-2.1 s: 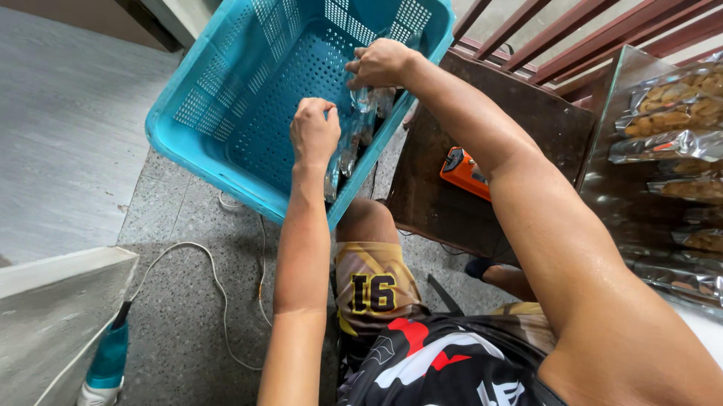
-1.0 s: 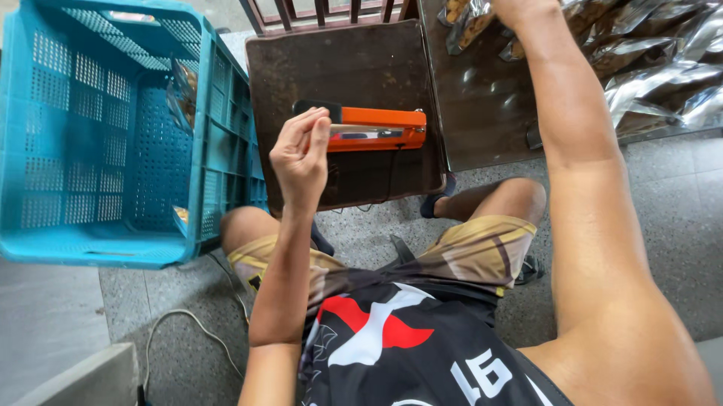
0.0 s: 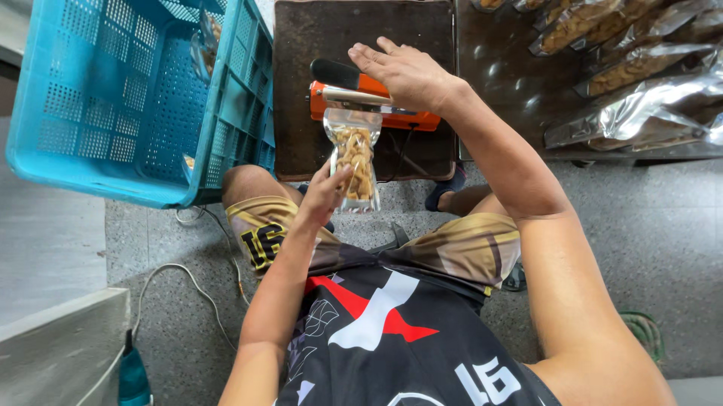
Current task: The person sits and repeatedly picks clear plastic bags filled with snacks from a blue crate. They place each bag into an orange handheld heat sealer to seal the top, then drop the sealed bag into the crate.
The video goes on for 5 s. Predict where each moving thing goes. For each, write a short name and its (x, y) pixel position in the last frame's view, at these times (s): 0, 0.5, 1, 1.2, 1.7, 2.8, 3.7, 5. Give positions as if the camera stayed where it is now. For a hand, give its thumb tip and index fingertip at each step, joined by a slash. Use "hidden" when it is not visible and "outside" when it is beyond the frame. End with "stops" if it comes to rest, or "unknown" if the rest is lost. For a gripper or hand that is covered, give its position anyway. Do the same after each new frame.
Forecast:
orange heat sealer: (373, 105) (377, 110) (375, 111) (378, 108) (378, 108) (410, 107) stops
clear snack bag: (355, 158) (371, 139) (371, 139) (370, 138) (369, 142) (319, 157) (212, 109) hidden
left hand: (350, 168)/(355, 152) (361, 133)/(370, 126) (361, 131)/(372, 126) (361, 130)/(370, 125) (358, 132)/(370, 128) (313, 186)/(306, 129) (151, 105)/(151, 104) (495, 115)/(498, 97)
right hand: (384, 86)/(348, 51) (372, 92)/(341, 68) (367, 97)/(341, 73) (360, 91)/(339, 72) (357, 91)/(339, 72) (319, 120)/(290, 90) (203, 91)/(191, 101) (626, 104)/(609, 96)

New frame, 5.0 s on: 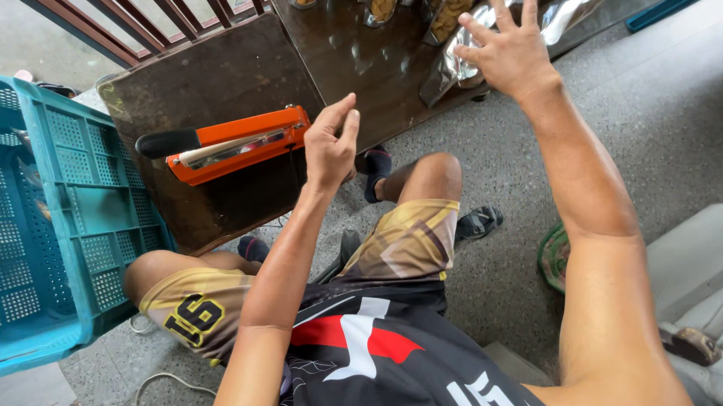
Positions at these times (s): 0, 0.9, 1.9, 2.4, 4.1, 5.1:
orange heat sealer: (237, 144) (253, 144) (260, 142) (261, 142) (240, 145) (240, 145)
clear snack bag: (461, 59) (282, 184) (279, 173) (277, 173) outside (76, 227)
left hand: (355, 114)/(352, 95) (264, 195)/(274, 181) (250, 174)/(267, 168) (251, 174)/(268, 169) outside (69, 198)/(114, 205)
right hand: (475, 51)/(458, 50) (266, 112)/(212, 100) (257, 140)/(219, 120) (260, 138)/(218, 119) outside (61, 207)/(31, 198)

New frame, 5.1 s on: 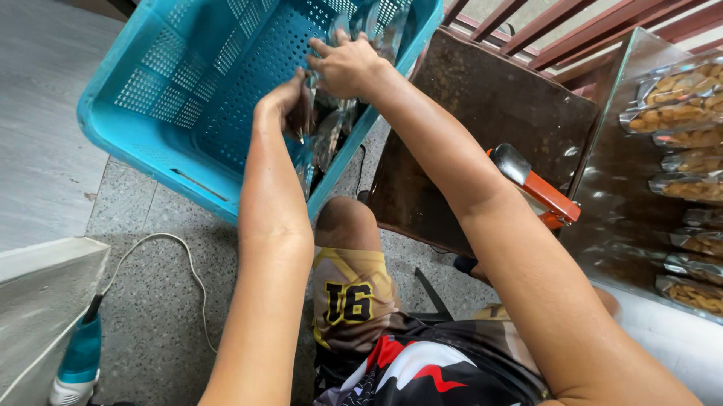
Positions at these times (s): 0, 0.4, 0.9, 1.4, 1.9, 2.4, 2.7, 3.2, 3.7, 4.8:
orange heat sealer: (537, 192) (537, 192) (537, 192) (537, 192) (537, 192) (509, 186) (504, 184) (499, 181) (500, 177) (537, 201)
clear snack bag: (307, 107) (333, 104) hidden hidden hidden hidden hidden hidden hidden hidden
clear snack bag: (691, 295) (691, 295) (691, 295) (694, 271) (544, 255) (485, 212) (487, 211) (490, 213) (488, 211) (466, 234)
left hand: (300, 65)/(316, 98) (296, 33)/(296, 58) (648, 166)/(635, 170) (667, 264)/(652, 256) (549, 286)/(551, 235) (496, 212)/(497, 213) (499, 207)/(499, 208) (507, 208)/(502, 207) (505, 207)/(499, 205) (464, 243)/(476, 242)
right hand: (322, 86)/(303, 55) (352, 77)/(328, 48) (639, 194)/(640, 178) outside (607, 237)/(601, 217) (514, 169)/(499, 134) (503, 170)/(488, 134) (499, 170)/(482, 137) (493, 158)/(475, 128) (544, 196)/(533, 169)

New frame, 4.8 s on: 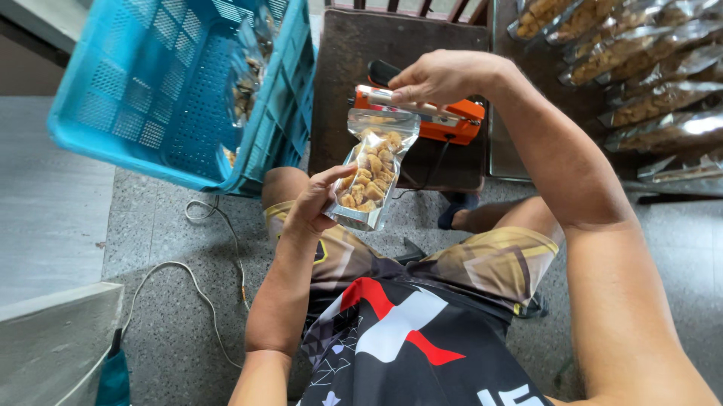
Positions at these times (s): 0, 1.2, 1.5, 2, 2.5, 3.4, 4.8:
orange heat sealer: (420, 114) (420, 114) (420, 114) (420, 114) (420, 114) (419, 123) (408, 125)
clear snack bag: (372, 169) (211, 119) hidden hidden hidden hidden hidden
clear snack bag: hidden hidden hidden hidden (628, 125) (408, 175) (410, 153)
left hand: (350, 166)/(372, 169) (196, 99)/(177, 85) (216, 124)/(206, 117) (198, 98)/(166, 74) (538, 71)/(542, 34) (404, 171)/(413, 172) (405, 138)/(419, 142)
right hand: (396, 99)/(393, 87) (212, 83)/(193, 71) (328, 63)/(308, 41) (639, 129)/(638, 118) (665, 119)/(668, 118) (447, 107)/(417, 78) (408, 120)/(380, 89)

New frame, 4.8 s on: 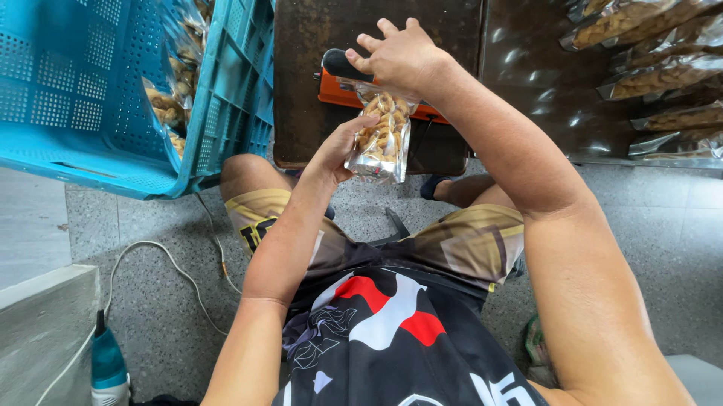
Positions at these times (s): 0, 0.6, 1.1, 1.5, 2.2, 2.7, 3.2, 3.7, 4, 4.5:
orange heat sealer: (382, 96) (381, 96) (393, 92) (352, 97) stops
clear snack bag: (382, 133) (380, 134) (370, 148) (367, 187) outside (143, 155) (136, 144) (127, 139) (135, 147) (135, 147)
left hand: (376, 117)/(393, 119) (373, 117)/(390, 118) (362, 138)/(380, 142) (355, 196)/(379, 172) outside (128, 153)/(120, 138) (112, 81)/(126, 99) (145, 85)/(155, 118) (100, 55)/(129, 89) outside/(314, 17)
right hand: (381, 90)/(348, 53) (387, 99)/(346, 58) (423, 59)/(376, 37) (388, 131)/(374, 88) outside (119, 129)/(123, 132) (109, 82)/(93, 62) (126, 78)/(144, 53) (84, 67)/(83, 27) (344, 48)/outside

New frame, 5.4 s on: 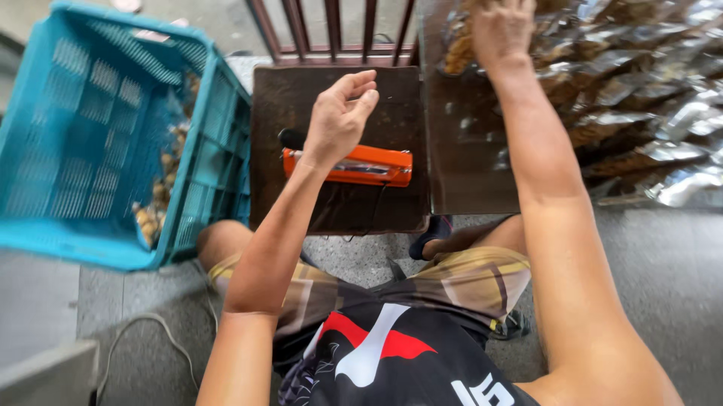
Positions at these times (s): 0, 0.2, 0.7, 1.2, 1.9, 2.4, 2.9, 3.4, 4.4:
orange heat sealer: (356, 166) (356, 166) (356, 166) (340, 173) (349, 175) (348, 175) (347, 173) (342, 172) (346, 177)
clear snack bag: (459, 47) (431, 88) (337, 228) (328, 212) (333, 209) (334, 210) (334, 210) (328, 216) (208, 219)
left hand: (374, 91)/(372, 70) (340, 109)/(338, 86) (340, 252)/(344, 190) (317, 202)/(334, 196) (322, 194)/(342, 193) (323, 195)/(341, 193) (324, 194)/(343, 193) (315, 210)/(335, 207) (186, 217)/(177, 182)

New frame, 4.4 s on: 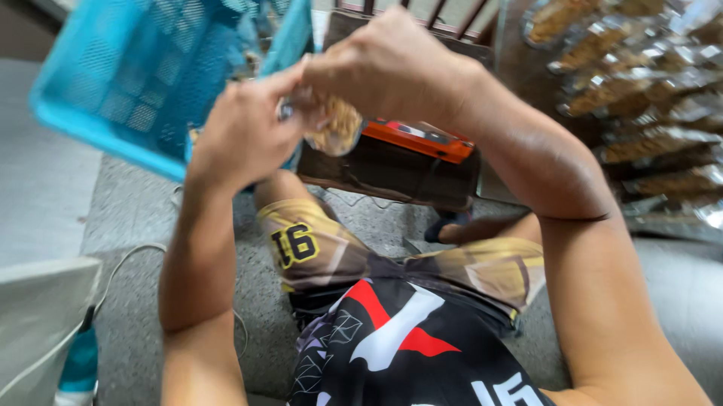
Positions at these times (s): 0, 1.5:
left hand: (309, 109)/(308, 70) outside

